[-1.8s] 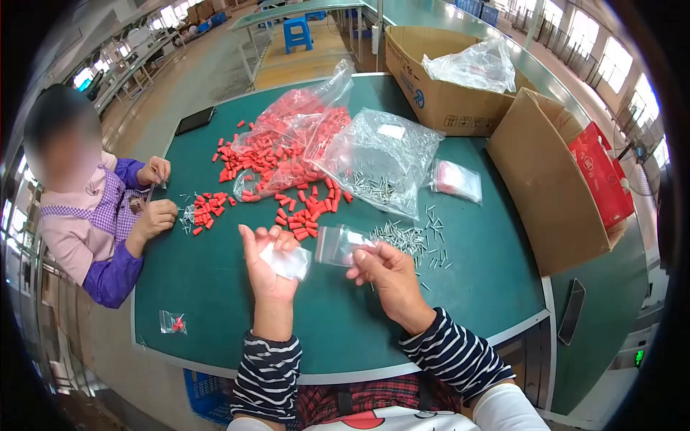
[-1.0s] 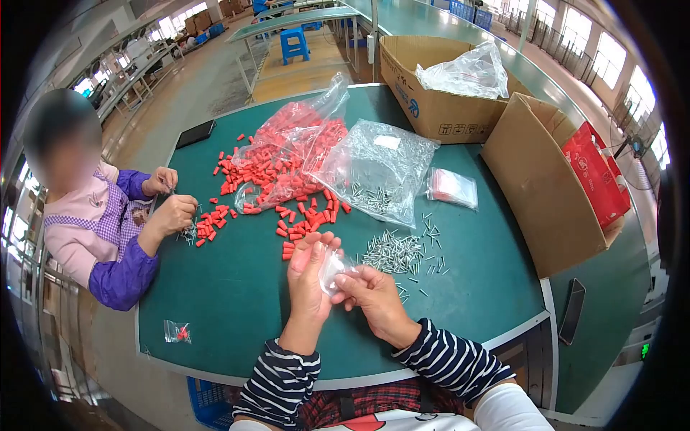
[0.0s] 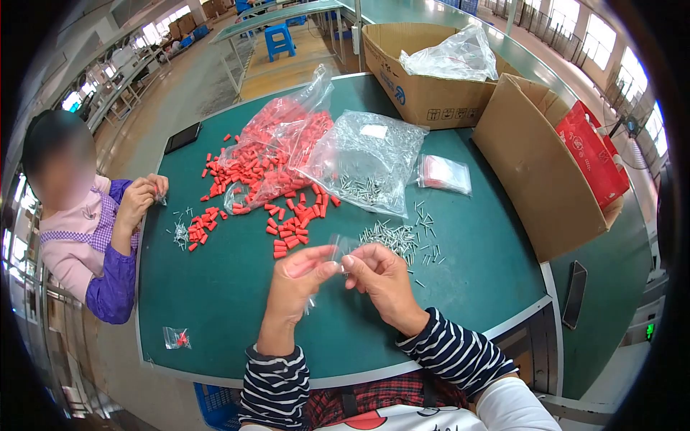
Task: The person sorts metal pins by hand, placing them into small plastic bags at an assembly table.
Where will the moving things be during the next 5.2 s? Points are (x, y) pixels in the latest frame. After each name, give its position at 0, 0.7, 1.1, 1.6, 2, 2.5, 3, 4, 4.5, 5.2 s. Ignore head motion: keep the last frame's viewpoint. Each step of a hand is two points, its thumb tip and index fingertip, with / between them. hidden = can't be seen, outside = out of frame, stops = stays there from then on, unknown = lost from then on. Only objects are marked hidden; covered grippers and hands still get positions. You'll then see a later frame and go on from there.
stack of small clear zip bags: (306, 282) (305, 277) (314, 281) (316, 281) (303, 277) (313, 279) (336, 306) (339, 315) (327, 310) (331, 306)
small clear zip bag: (343, 253) (347, 267) (346, 266) (352, 282) (347, 268) (350, 275) (374, 293) (364, 310) (351, 305) (352, 298)
pinch of metal pins: hidden hidden hidden hidden hidden hidden hidden hidden (403, 264) (357, 293)
left hand: (334, 261)/(334, 249) (334, 266)/(331, 262) (344, 273)/(337, 269) (341, 274)/(341, 270) (331, 266)/(330, 265) (334, 267)/(334, 263) (361, 311)/(362, 299) (370, 326)/(368, 296) (358, 320)/(353, 287) (356, 311)/(348, 283)
right hand: (347, 259)/(346, 260) (353, 261)/(352, 252) (353, 270)/(352, 265) (354, 274)/(359, 270) (362, 262)/(366, 253) (359, 278)/(358, 267) (379, 312)/(372, 302) (415, 288)/(417, 278) (407, 263)/(412, 260) (358, 301)/(359, 295)

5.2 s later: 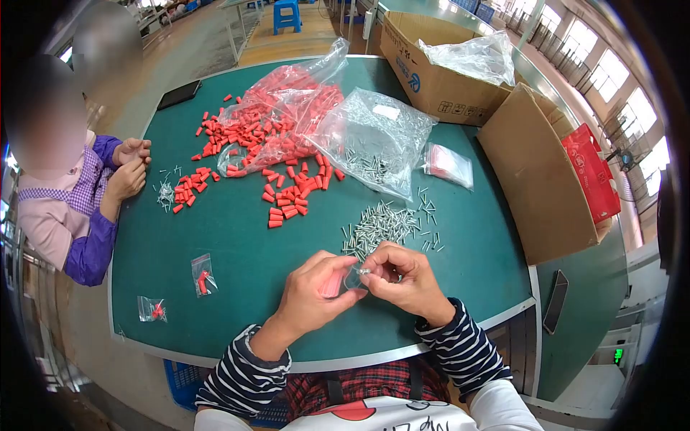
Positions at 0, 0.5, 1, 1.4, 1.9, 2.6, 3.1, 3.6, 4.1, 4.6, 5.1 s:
stack of small clear zip bags: (331, 283) (330, 284) (299, 271) (302, 272) (315, 278) (318, 276) (318, 265) (299, 258) (295, 259) (289, 260) (286, 262)
small clear zip bag: (355, 277) (354, 279) (327, 265) (329, 266) (340, 271) (339, 269) (320, 264) (321, 250) (320, 252) (321, 244) (326, 251)
pair of red plastic caps: hidden hidden hidden hidden hidden hidden (311, 217) (346, 213) (339, 228) (332, 244) (324, 259)
left hand: (357, 291)/(353, 260) (355, 295)/(350, 266) (326, 280)/(314, 251) (330, 284)/(318, 255) (337, 290)/(328, 263) (337, 287)/(328, 262) (330, 273)/(315, 252) (322, 266)/(303, 239) (325, 266)/(302, 240) (315, 256)/(302, 250) (308, 254)/(303, 252)
right hand: (363, 280)/(365, 274) (338, 229)/(335, 220) (301, 216)/(293, 204) (297, 216)/(291, 204) (313, 215)/(303, 207) (308, 216)/(302, 206) (323, 217)/(311, 206) (331, 228)/(325, 222) (330, 253)/(316, 233) (328, 248)/(327, 247) (331, 245)/(335, 244)

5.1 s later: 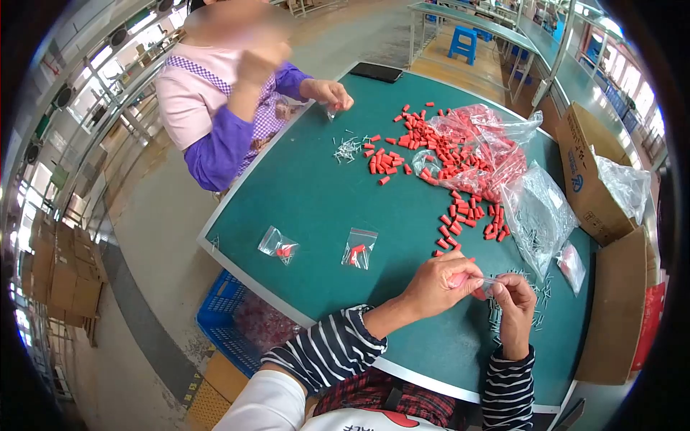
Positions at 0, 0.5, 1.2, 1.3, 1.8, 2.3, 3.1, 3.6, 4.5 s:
stack of small clear zip bags: (457, 280) (460, 289) (452, 288) (456, 296) (463, 296) (455, 285) (449, 285) (447, 286) (445, 280)
small clear zip bag: (485, 288) (484, 295) (328, 290) stops
small clear zip bag: hidden hidden hidden hidden (467, 295) (475, 302) (486, 287) (479, 294) (473, 291)
pair of red plastic caps: (480, 293) (479, 298) (321, 287) stops
left hand: (479, 284)/(475, 280) (479, 291)/(478, 285) (470, 261)/(478, 261) (474, 266)/(481, 266) (474, 263)/(474, 266) (478, 288)/(476, 283) (466, 257)/(457, 255) (475, 280)/(470, 271) (472, 286)/(472, 281)
right hand: (495, 286)/(496, 286) (488, 293)/(490, 294) (471, 281)/(481, 269) (465, 286)/(475, 276) (480, 287)/(483, 274) (492, 287)/(497, 272) (496, 280)/(482, 278) (488, 286)/(480, 281) (485, 291)/(482, 283)

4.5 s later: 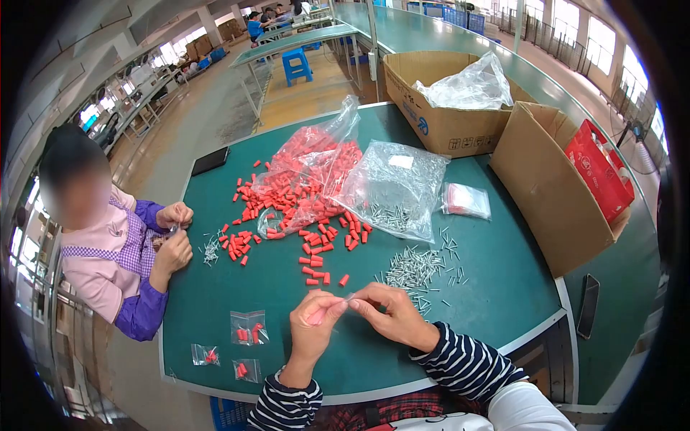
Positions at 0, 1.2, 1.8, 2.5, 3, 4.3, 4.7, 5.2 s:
stack of small clear zip bags: (315, 317) (323, 318) (319, 314) (326, 320) (320, 318) (334, 327) (344, 331) (348, 331)
small clear zip bag: (346, 309) (354, 309) (354, 310) (354, 296) (355, 299) (357, 319) (368, 326) (372, 327)
left hand: (344, 306)/(342, 301) (350, 309)/(348, 308) (342, 306)/(343, 304) (347, 311)/(347, 306) (344, 308)/(344, 304) (363, 331)/(359, 307) (374, 336)/(370, 315) (377, 337)/(374, 317)
right hand: (354, 305)/(351, 298) (359, 310)/(362, 305) (360, 313)/(359, 307) (355, 313)/(360, 304) (360, 312)/(358, 302) (432, 303)/(428, 294) (431, 309)/(430, 302) (428, 309)/(428, 300)

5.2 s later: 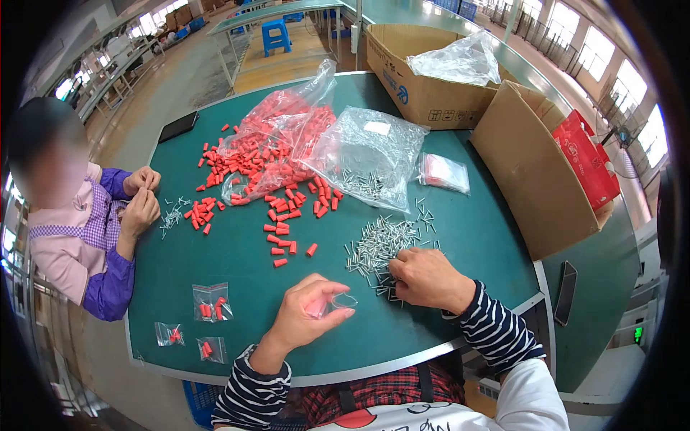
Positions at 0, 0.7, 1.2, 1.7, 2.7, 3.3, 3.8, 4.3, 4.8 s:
stack of small clear zip bags: (317, 306) (319, 305) (317, 303) (322, 310) (305, 289) (303, 290) (293, 291) stops
small clear zip bag: (343, 302) (344, 300) (339, 295) (350, 307) (328, 280) (327, 282) (334, 275) (333, 279) (329, 281)
pinch of metal pins: (392, 276) (391, 265) (346, 288) hidden hidden hidden hidden hidden hidden
pair of red plastic caps: hidden hidden hidden hidden (330, 247) (329, 282) (331, 282) (334, 282) (327, 286)
left hand: (348, 313)/(345, 290) (350, 314)/(346, 288) (348, 305)/(340, 280) (354, 320)/(351, 298) (336, 292)/(324, 268) (334, 294)/(324, 268) (322, 282)/(318, 274) (323, 282)/(319, 278) (319, 277)/(314, 270)
right hand: (403, 284)/(402, 274) (393, 270)/(393, 270) (348, 294)/(347, 290) (314, 259)/(306, 250) (332, 255)/(320, 245) (349, 272)/(329, 251) (338, 280)/(337, 273) (339, 276)/(340, 274) (335, 272)/(333, 271)

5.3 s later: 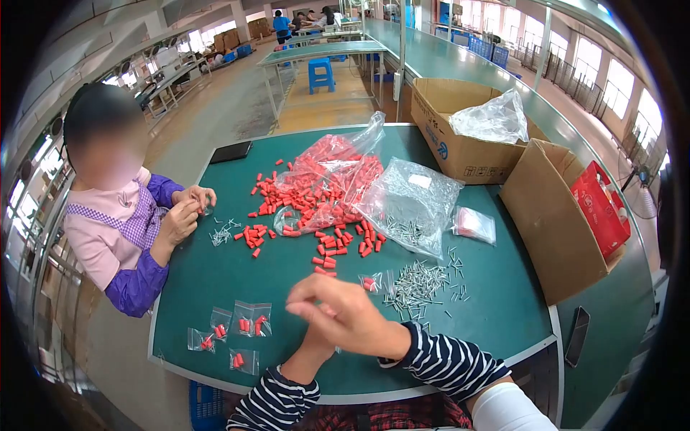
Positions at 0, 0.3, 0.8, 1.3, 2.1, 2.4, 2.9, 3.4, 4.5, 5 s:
stack of small clear zip bags: (320, 316) (311, 316) (323, 319) (365, 335) (346, 320) (345, 317) (344, 312) (330, 310) (341, 315) (334, 313)
small clear zip bag: (372, 283) (372, 283) (369, 285) (357, 279) (258, 357) stops
small clear zip bag: hidden hidden hidden hidden hidden (357, 321) (382, 306) (369, 302) (371, 308) (364, 306)
pair of red plastic caps: (369, 283) (369, 283) (370, 285) (356, 281) (257, 360) stops
left hand: (348, 295)/(352, 288) (308, 279)/(315, 277) (324, 281)/(331, 281) (382, 343)/(390, 342) (355, 296)/(365, 293) (351, 294)/(362, 292) (365, 302)/(367, 291) (359, 304)/(358, 303) (360, 307)/(360, 307) (353, 306)/(351, 306)
right hand: (299, 306)/(297, 298) (366, 267)/(363, 256) (375, 293)/(376, 284) (359, 291)/(359, 279) (354, 312)/(357, 302) (358, 309)/(358, 303) (381, 293)/(378, 291) (379, 298)/(380, 285) (373, 313)/(377, 309) (376, 313)/(367, 306)

